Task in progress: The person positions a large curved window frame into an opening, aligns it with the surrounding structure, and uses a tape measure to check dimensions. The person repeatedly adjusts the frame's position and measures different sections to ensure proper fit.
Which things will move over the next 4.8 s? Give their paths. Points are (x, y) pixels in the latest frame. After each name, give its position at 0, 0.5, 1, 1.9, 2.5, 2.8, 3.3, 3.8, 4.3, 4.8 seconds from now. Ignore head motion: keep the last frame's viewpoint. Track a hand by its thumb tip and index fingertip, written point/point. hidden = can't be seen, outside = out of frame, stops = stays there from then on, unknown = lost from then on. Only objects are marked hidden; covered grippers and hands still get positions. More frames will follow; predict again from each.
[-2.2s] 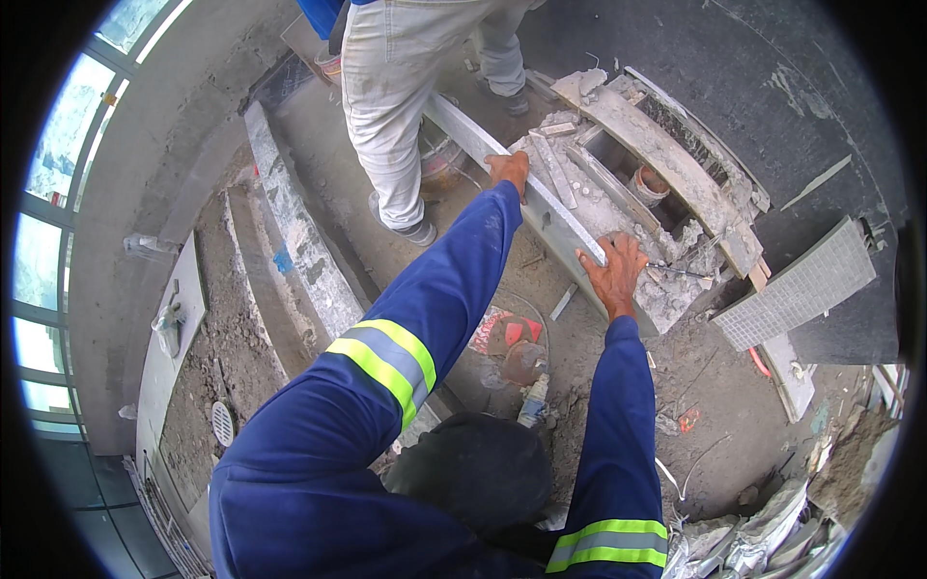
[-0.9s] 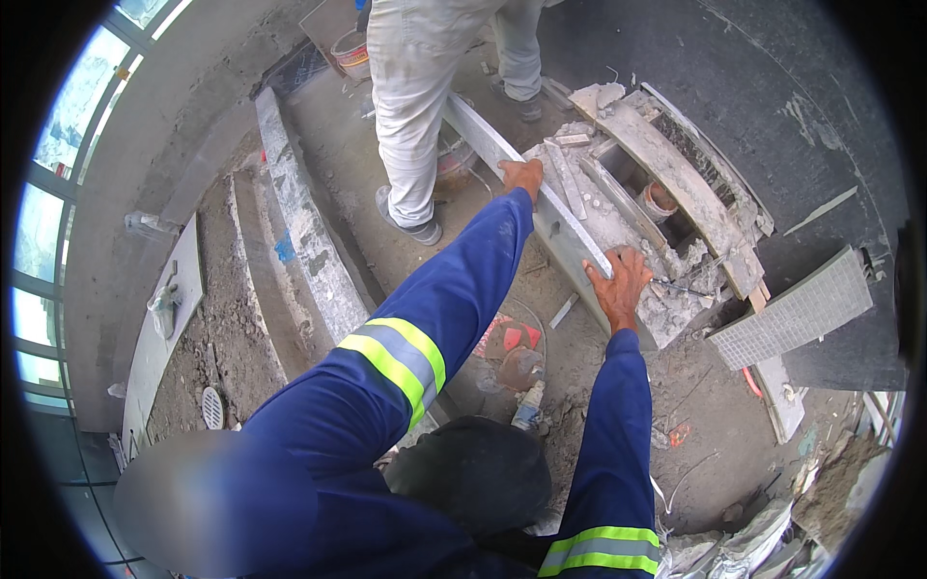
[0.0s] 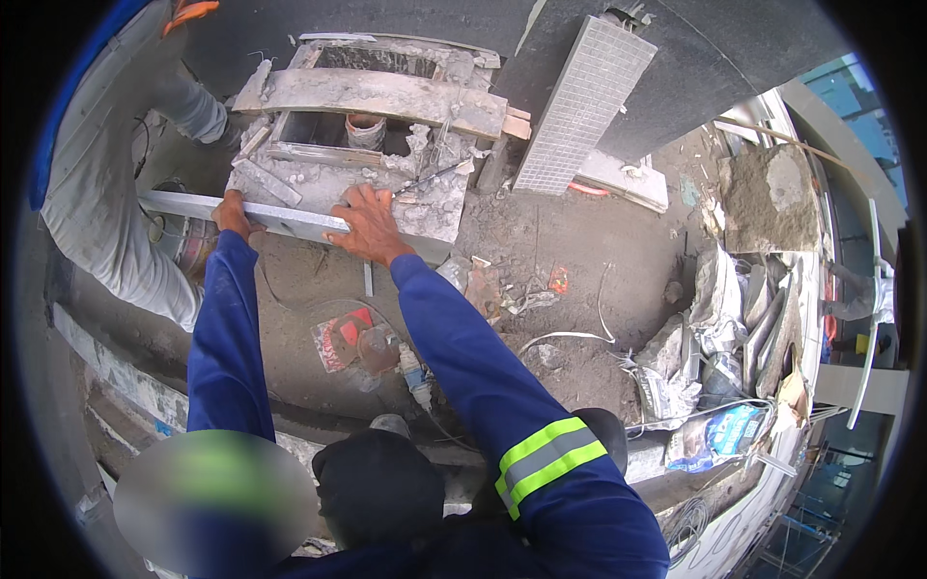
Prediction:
left hand: (239, 191)/(239, 196) (251, 210)/(240, 180) (248, 212)/(237, 183) (250, 209)/(237, 182) (244, 209)/(236, 180) (246, 210)/(236, 183) (244, 211)/(235, 184) (238, 187)/(247, 194) (248, 188)/(237, 203) (250, 184)/(238, 199)
right hand: (327, 240)/(333, 218) (323, 240)/(329, 217) (320, 239)/(326, 217) (317, 239)/(324, 216) (319, 239)/(325, 215) (320, 238)/(327, 217) (322, 239)/(327, 218) (332, 240)/(338, 221) (340, 238)/(347, 215) (340, 235)/(354, 210)

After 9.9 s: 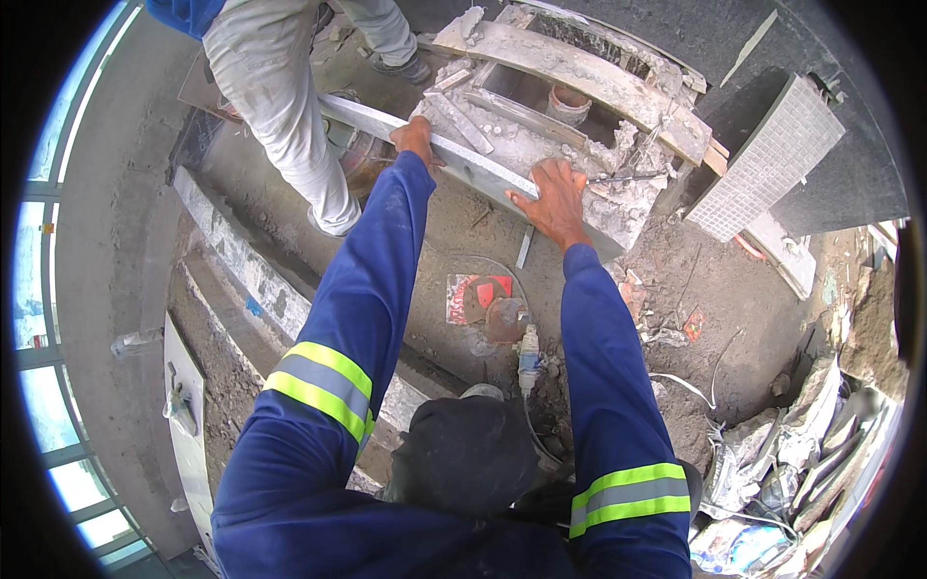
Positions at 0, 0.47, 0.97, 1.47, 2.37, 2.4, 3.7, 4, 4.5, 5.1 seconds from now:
left hand: (423, 120)/(407, 132) (423, 120)/(407, 131) (423, 121)/(407, 131) (422, 121)/(406, 131) (420, 124)/(407, 136) (420, 126)/(408, 137) (410, 124)/(393, 133) (428, 119)/(405, 134) (436, 126)/(403, 141) (444, 123)/(404, 140)
right hand: (510, 198)/(531, 178) (510, 199)/(531, 179) (510, 198)/(531, 177) (509, 199)/(531, 178) (509, 200)/(530, 183) (509, 201)/(530, 184) (502, 196)/(519, 177) (514, 196)/(532, 177) (523, 198)/(545, 178) (532, 204)/(551, 174)

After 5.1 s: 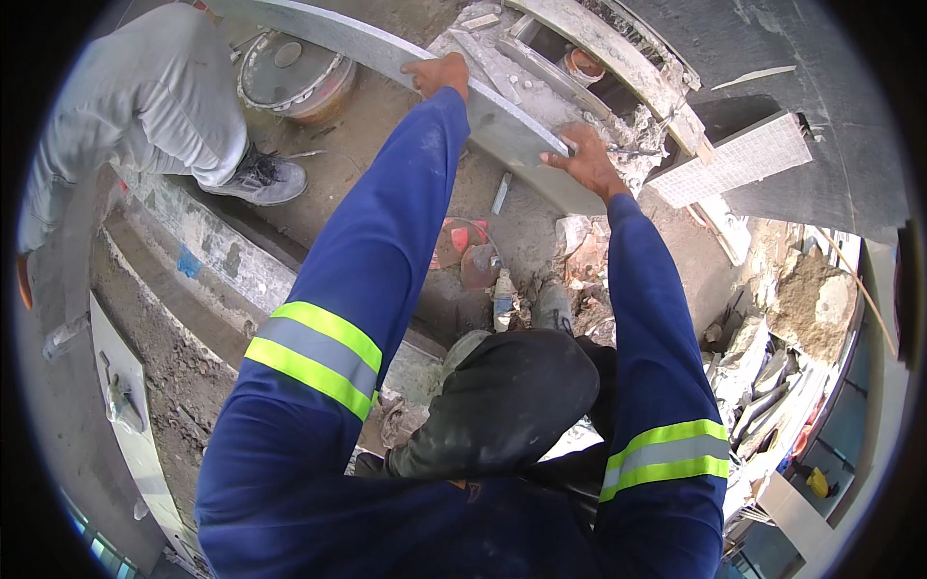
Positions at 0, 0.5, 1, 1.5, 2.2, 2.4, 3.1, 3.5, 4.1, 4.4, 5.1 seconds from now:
long dark gray granite slab: (380, 52) (365, 50) (335, 52) (324, 67) (339, 91) (344, 123) (572, 169) (855, 284) hidden hidden hidden
left hand: (454, 62)/(399, 73) (442, 76)/(398, 80) (450, 97)/(421, 98) (328, 83)/(351, 88) (362, 106)/(374, 103) (389, 131)/(401, 126) (623, 44)/(650, 63) unknown
right hand: (542, 159)/(557, 132) (500, 141)/(513, 125) (498, 169)/(505, 149) (501, 173)/(505, 151) (523, 234)/(525, 220) (567, 296)/(567, 257) (659, 507)/(686, 469) (720, 522)/(750, 511) (833, 455)/(829, 442) (883, 417)/(880, 408) unknown

